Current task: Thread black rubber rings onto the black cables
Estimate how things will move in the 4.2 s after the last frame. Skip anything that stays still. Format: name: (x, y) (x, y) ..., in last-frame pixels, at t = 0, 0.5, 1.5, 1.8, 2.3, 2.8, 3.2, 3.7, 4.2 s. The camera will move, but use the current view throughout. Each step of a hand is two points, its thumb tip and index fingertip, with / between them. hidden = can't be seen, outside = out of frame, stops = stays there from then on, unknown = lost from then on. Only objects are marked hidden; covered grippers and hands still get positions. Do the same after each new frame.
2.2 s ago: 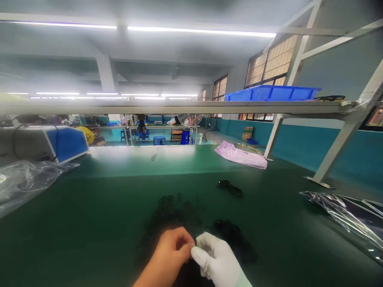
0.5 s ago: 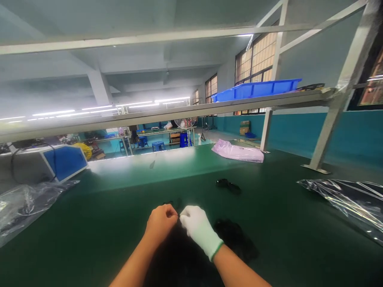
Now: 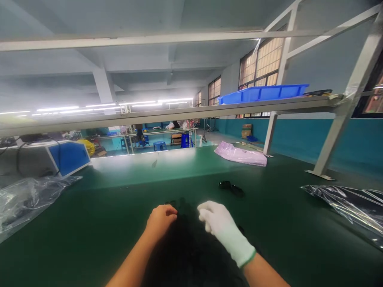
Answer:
left hand: (173, 217)/(176, 214) (197, 215)/(199, 216) (178, 218)/(181, 221) (178, 219)/(180, 221) (176, 221)/(176, 225) (180, 224)/(183, 225) (186, 237)/(186, 243) (197, 229)/(201, 232) (217, 234)/(221, 235)
right hand: (204, 214)/(199, 211) (239, 220)/(234, 218) (231, 222)/(227, 222) (206, 227)/(201, 227) (193, 240)/(191, 242) (194, 239)/(194, 244) (196, 238)/(198, 247) (235, 215)/(235, 219) (239, 216)/(236, 220)

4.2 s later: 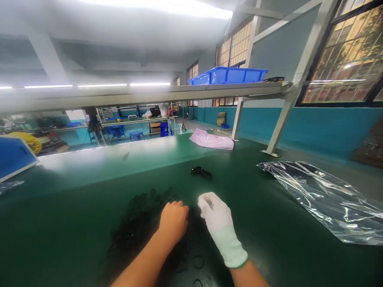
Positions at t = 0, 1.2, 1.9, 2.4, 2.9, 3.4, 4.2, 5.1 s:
small bunch of black rubber rings: hidden (170, 234) (173, 232) hidden hidden hidden (178, 219) (178, 221)
left hand: (183, 219)/(187, 219) (164, 230)/(170, 235) (159, 229)/(159, 236) (130, 256)/(129, 268) (181, 211)/(186, 208) (186, 209)/(191, 206) (173, 209)/(171, 211) (176, 213)/(175, 219)
right hand: (202, 199)/(200, 203) (173, 233)/(171, 241) (174, 226)/(176, 237) (192, 251)/(199, 258) (203, 201)/(209, 214) (203, 202)/(205, 212) (182, 216)/(182, 216) (178, 223)/(179, 219)

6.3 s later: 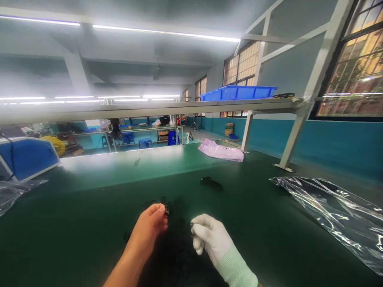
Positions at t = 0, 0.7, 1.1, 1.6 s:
small bunch of black rubber rings: (192, 229) (191, 238) (184, 241) (183, 240)
left hand: (170, 206)/(167, 212) (186, 226)/(188, 228) (162, 220)/(164, 218) (179, 225)/(178, 233)
right hand: (193, 226)/(193, 225) (190, 228)/(194, 235) (186, 241)/(182, 238) (185, 233)/(185, 232)

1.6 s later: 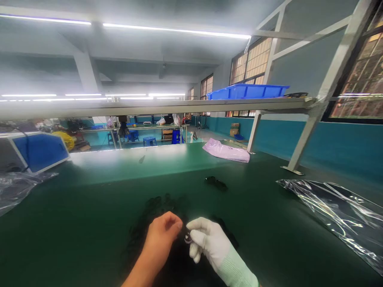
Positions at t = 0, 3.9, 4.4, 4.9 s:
left hand: (183, 222)/(182, 230) outside outside outside

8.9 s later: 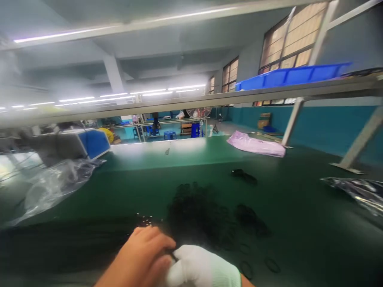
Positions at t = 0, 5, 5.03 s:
left hand: (160, 253)/(166, 246) (158, 273)/outside (158, 273)/outside
right hand: (156, 282)/outside (167, 244)/(161, 236) (164, 249)/(159, 241)

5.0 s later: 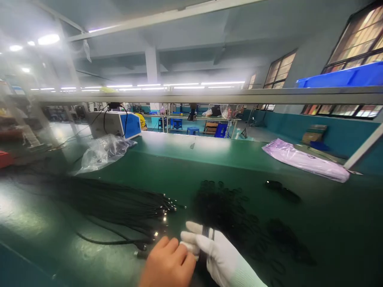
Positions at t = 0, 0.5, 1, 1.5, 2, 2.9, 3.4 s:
single black cable: (204, 246) (201, 264) (200, 259) (210, 268) (201, 256) (193, 255) (219, 232)
left hand: (187, 254)/(184, 265) (195, 254)/(190, 255) (194, 262)/(190, 255) (199, 259)/(214, 261) (185, 248)/(201, 248) (187, 250)/(189, 239) (175, 220)/(178, 221)
right hand: (199, 234)/(191, 225) (197, 269)/(180, 272) (194, 282)/outside (205, 272)/(191, 261) (198, 274)/(185, 233) (182, 269)/(178, 266) (212, 221)/(205, 219)

